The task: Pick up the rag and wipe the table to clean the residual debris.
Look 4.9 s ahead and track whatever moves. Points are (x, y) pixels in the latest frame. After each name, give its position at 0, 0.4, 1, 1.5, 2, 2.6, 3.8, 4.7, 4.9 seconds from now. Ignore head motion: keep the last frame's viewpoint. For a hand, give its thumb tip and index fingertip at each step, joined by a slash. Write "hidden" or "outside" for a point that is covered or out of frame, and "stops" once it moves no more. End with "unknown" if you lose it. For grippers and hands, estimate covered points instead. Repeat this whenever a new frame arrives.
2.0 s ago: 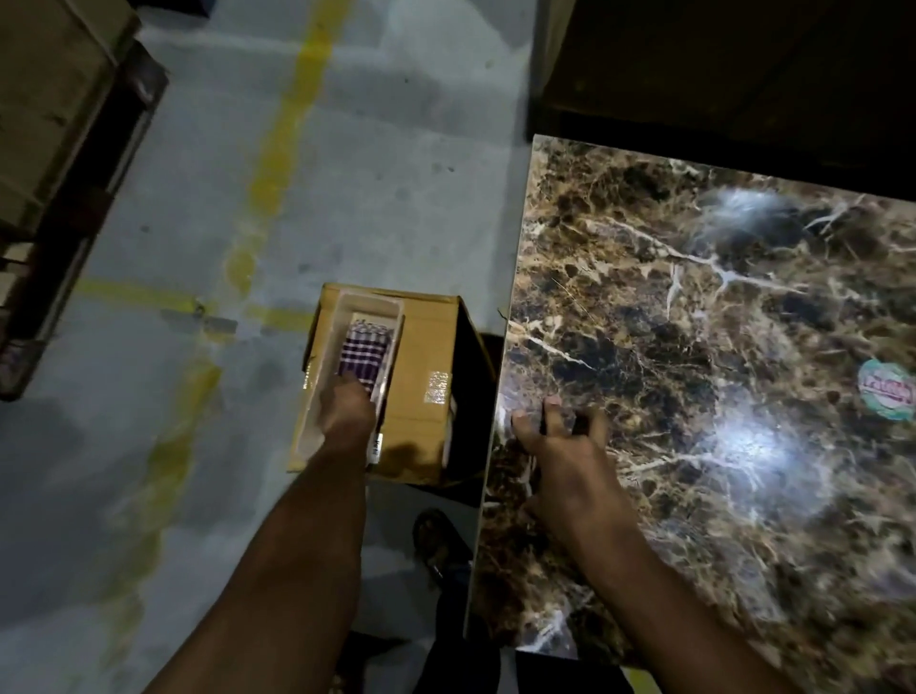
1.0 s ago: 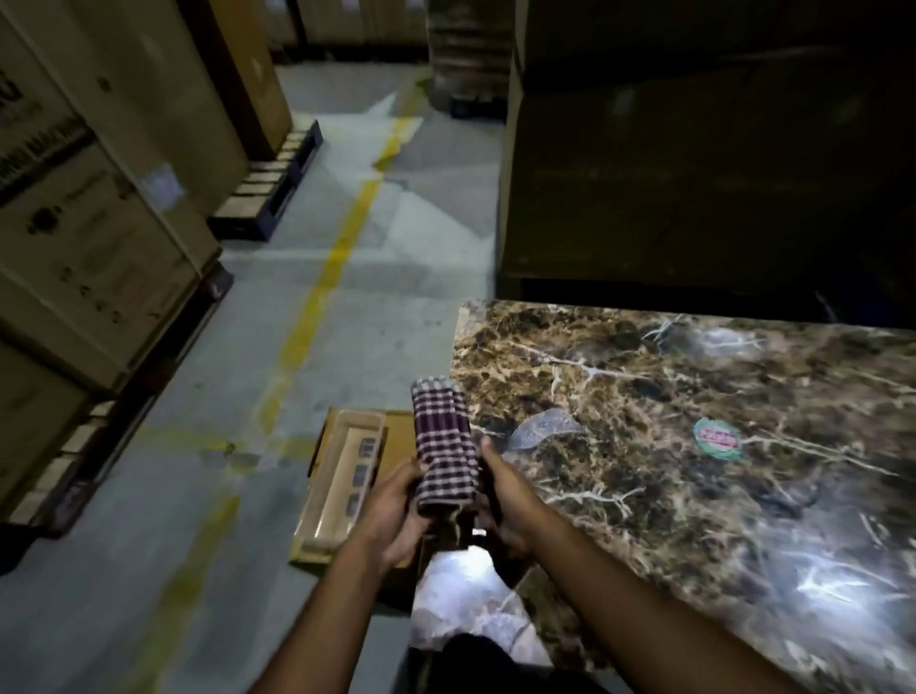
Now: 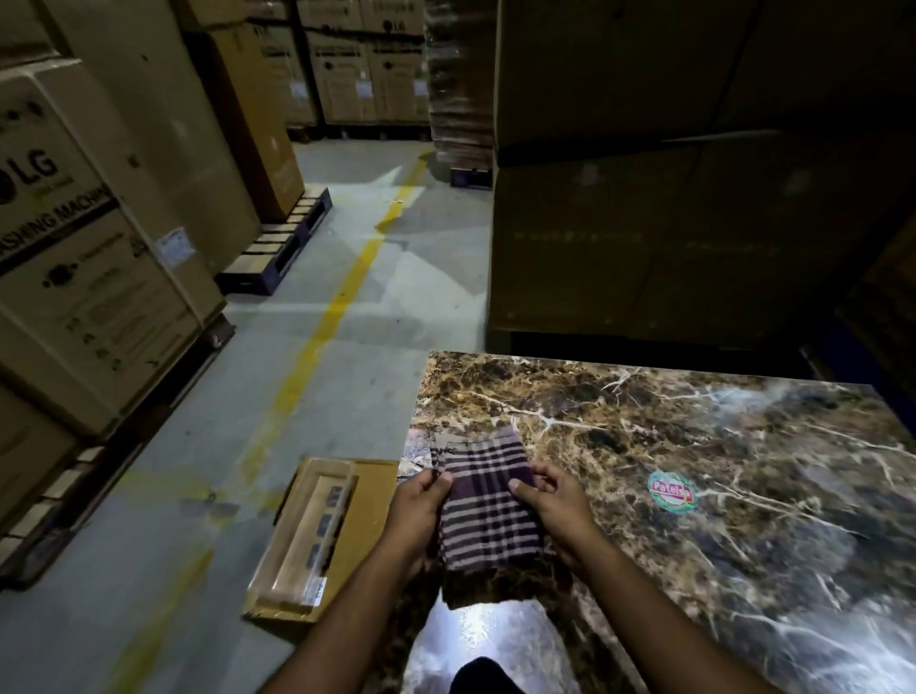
purple checkered rag: (485, 499) (476, 502) (472, 418) (450, 388) (467, 392) (437, 384) (438, 497) (425, 599) (385, 650)
left hand: (448, 475)/(462, 478) (434, 497)/(434, 477) (436, 488)/(434, 460) (437, 482)/(435, 458) (435, 484)/(431, 449) (436, 485)/(432, 457) (392, 607)/(396, 561) outside/(341, 660) (311, 666)/(325, 641)
right hand: (509, 487)/(517, 471) (505, 491)/(499, 459) (452, 410)/(466, 388) (427, 384)/(438, 360) (441, 391)/(457, 367) (408, 385)/(424, 360) (410, 500)/(425, 461) (388, 598)/(412, 547) (340, 663)/(358, 599)

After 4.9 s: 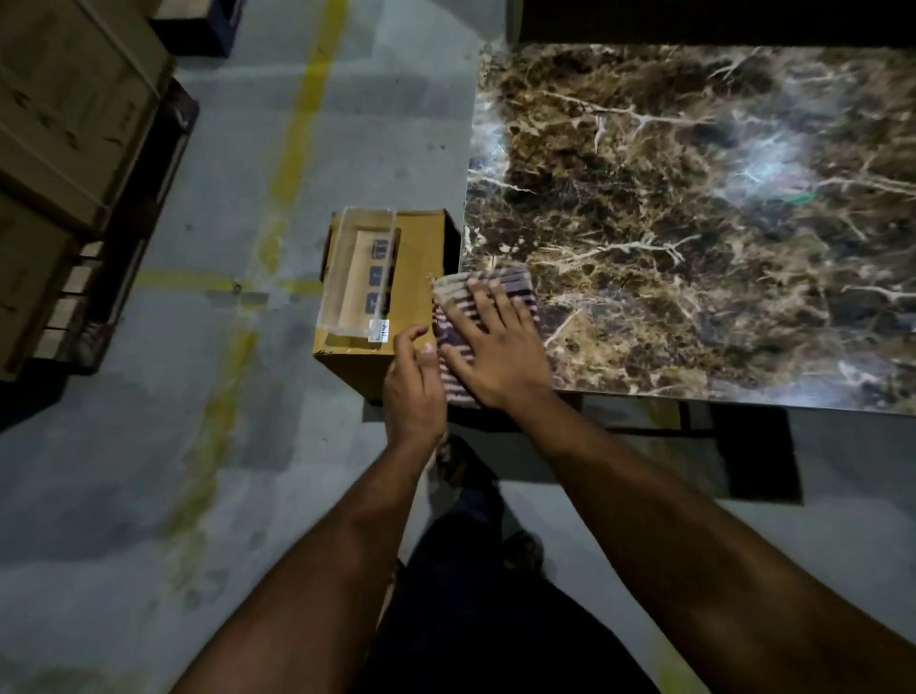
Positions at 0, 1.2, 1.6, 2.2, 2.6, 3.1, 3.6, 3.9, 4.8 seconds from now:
purple checkered rag: (488, 336) (541, 203) (541, 178) (552, 95) (547, 73) (620, 89) (605, 105) (617, 141) (616, 279)
left hand: (425, 342)/(428, 328) (482, 217)/(484, 187) (488, 192)/(494, 164) (500, 141)/(504, 105) (517, 110)/(507, 76) (549, 103)/(539, 73) (551, 136)/(546, 105) (549, 169)/(542, 141) (531, 249)/(540, 210)
right hand: (446, 347)/(452, 298) (504, 202)/(519, 167) (508, 176)/(518, 144) (520, 91)/(530, 66) (517, 69)/(521, 42) (591, 86)/(594, 60) (575, 101)/(582, 75) (589, 135)/(597, 107) (586, 284)/(588, 243)

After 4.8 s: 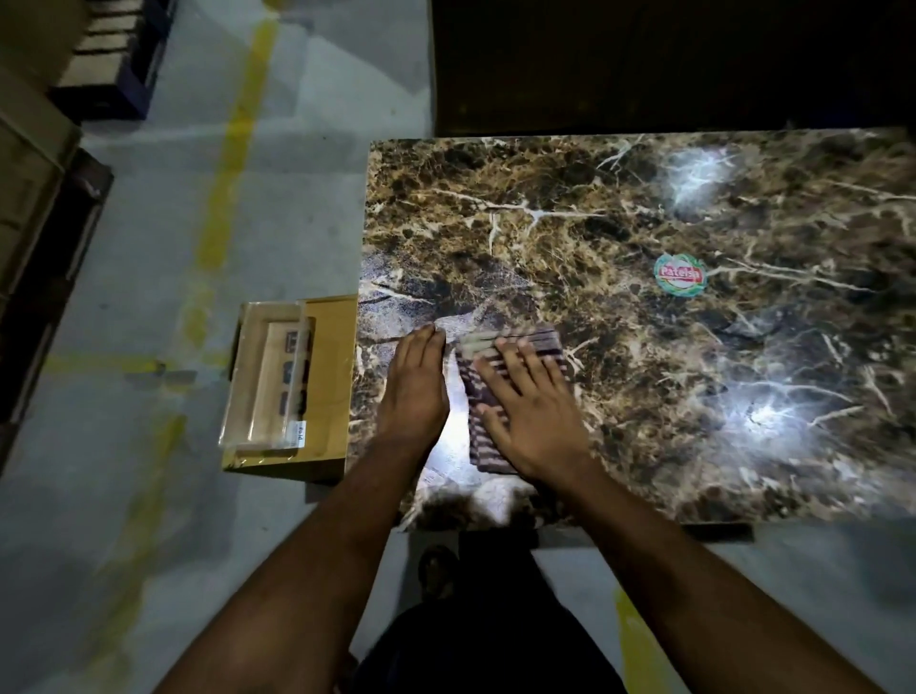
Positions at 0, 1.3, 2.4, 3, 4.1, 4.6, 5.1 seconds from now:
purple checkered rag: (515, 398) (552, 360) (556, 214) (595, 160) (650, 241) (647, 340) (689, 398)
left hand: (428, 367)/(434, 325) (491, 349)/(485, 315) (504, 225)/(497, 195) (535, 183)/(532, 156) (579, 263)/(569, 233) (581, 330)/(574, 295) (583, 386)/(579, 348)
right hand: (484, 407)/(484, 358) (516, 364)/(525, 317) (529, 214)/(526, 182) (569, 150)/(573, 125) (620, 239)/(624, 208) (620, 344)/(614, 303) (656, 400)/(659, 353)

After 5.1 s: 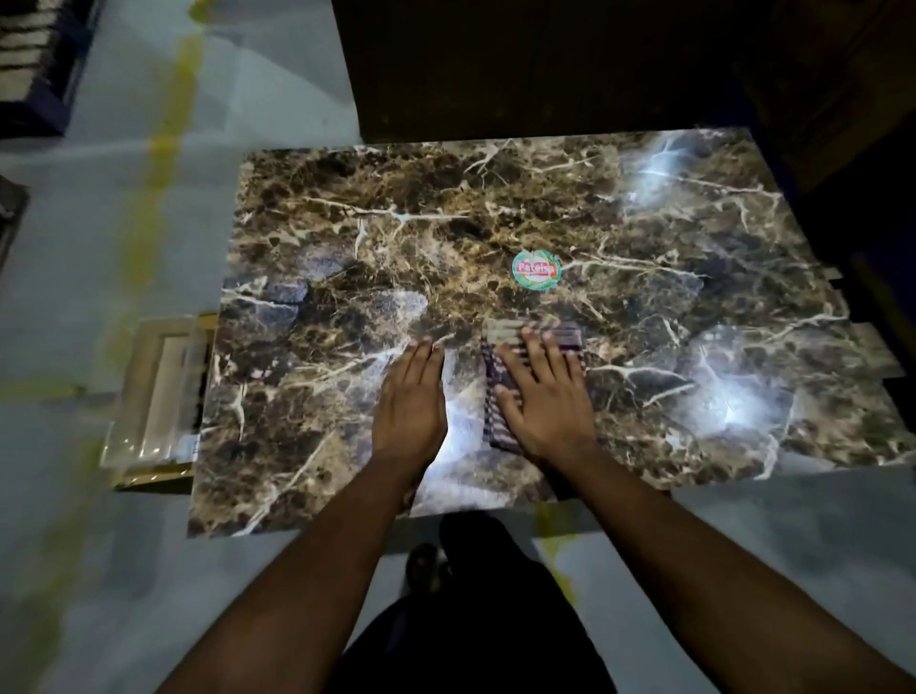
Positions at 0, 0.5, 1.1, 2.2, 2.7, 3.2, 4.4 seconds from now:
purple checkered rag: (535, 385) (514, 423) (599, 421) (596, 250) (555, 190) (593, 177) (661, 249)
left hand: (435, 379)/(434, 344) (428, 407)/(434, 369) (487, 368)/(483, 337) (517, 254)/(513, 230) (513, 224)/(509, 196) (522, 192)/(516, 167) (572, 250)/(562, 220)
right hand: (503, 388)/(510, 344) (471, 423)/(489, 372) (566, 423)/(573, 374) (570, 249)/(572, 220) (531, 187)/(530, 162) (572, 176)/(567, 151) (634, 249)/(630, 220)

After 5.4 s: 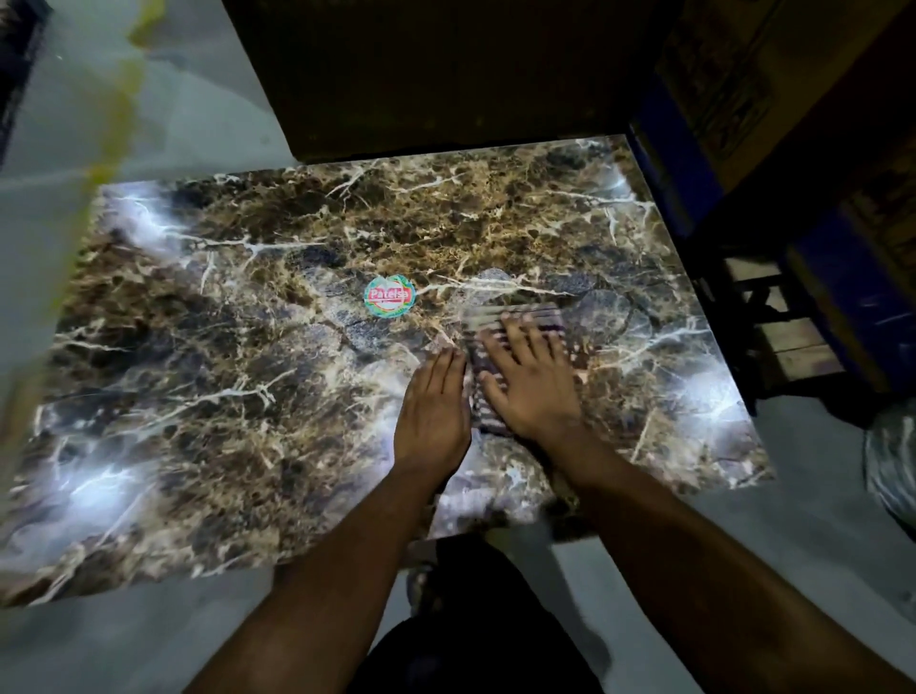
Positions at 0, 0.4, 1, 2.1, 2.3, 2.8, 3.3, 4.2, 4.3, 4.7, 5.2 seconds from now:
purple checkered rag: (520, 368) (518, 422) (624, 450) (593, 296) (568, 254) (567, 216) (592, 169) (605, 231) (630, 250) (658, 315) (678, 356)
left hand: (462, 389)/(454, 353) (459, 419)/(451, 384) (507, 420)/(505, 386) (513, 280)/(503, 254) (515, 256)/(507, 227) (511, 217)/(505, 190) (528, 193)/(521, 164) (557, 226)/(550, 198) (556, 236)/(551, 209) (575, 295)/(565, 263) (597, 362)/(585, 324)
right hand: (484, 375)/(489, 332) (483, 423)/(489, 373) (591, 451)/(595, 401) (568, 301)/(560, 265) (541, 255)/(538, 223) (545, 219)/(536, 191) (569, 166)/(567, 144) (581, 233)/(574, 202) (608, 252)/(599, 220) (629, 318)/(620, 281) (648, 356)/(646, 317)

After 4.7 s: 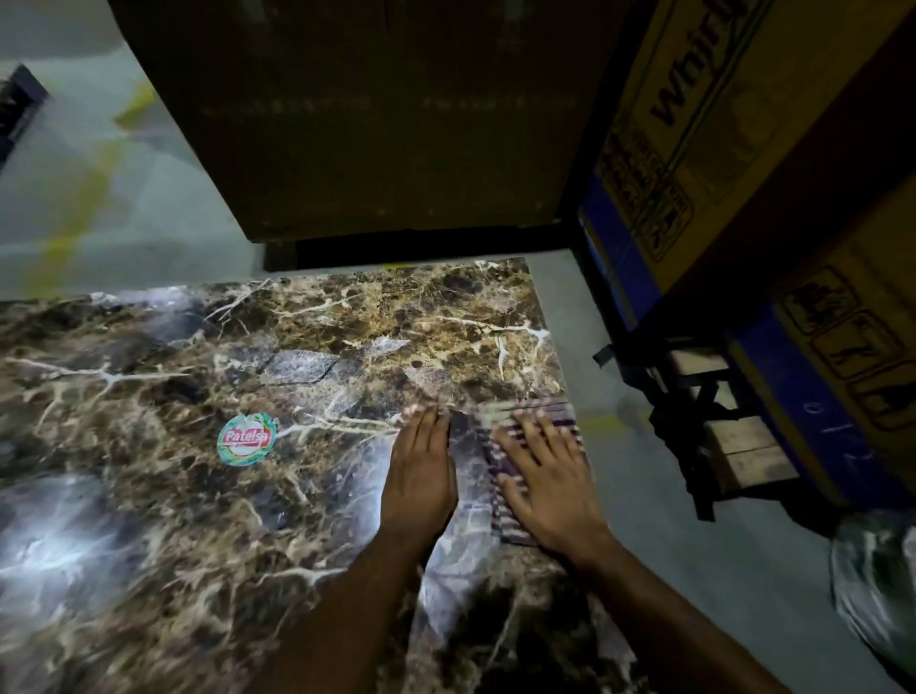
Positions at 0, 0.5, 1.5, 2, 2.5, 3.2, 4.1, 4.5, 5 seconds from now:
purple checkered rag: (535, 471) (555, 521) (591, 589) (547, 421) (515, 302) (368, 299) outside outside outside
left hand: (445, 445)/(440, 406) (458, 533)/(450, 484) (469, 571)/(462, 534) (479, 431)/(469, 394) (468, 310)/(461, 282) (298, 332)/(293, 303) outside outside outside
right hand: (504, 474)/(500, 427) (520, 521)/(526, 470) (576, 580)/(589, 521) (531, 414)/(539, 379) (501, 292)/(510, 268) (336, 293)/(347, 270) outside outside outside

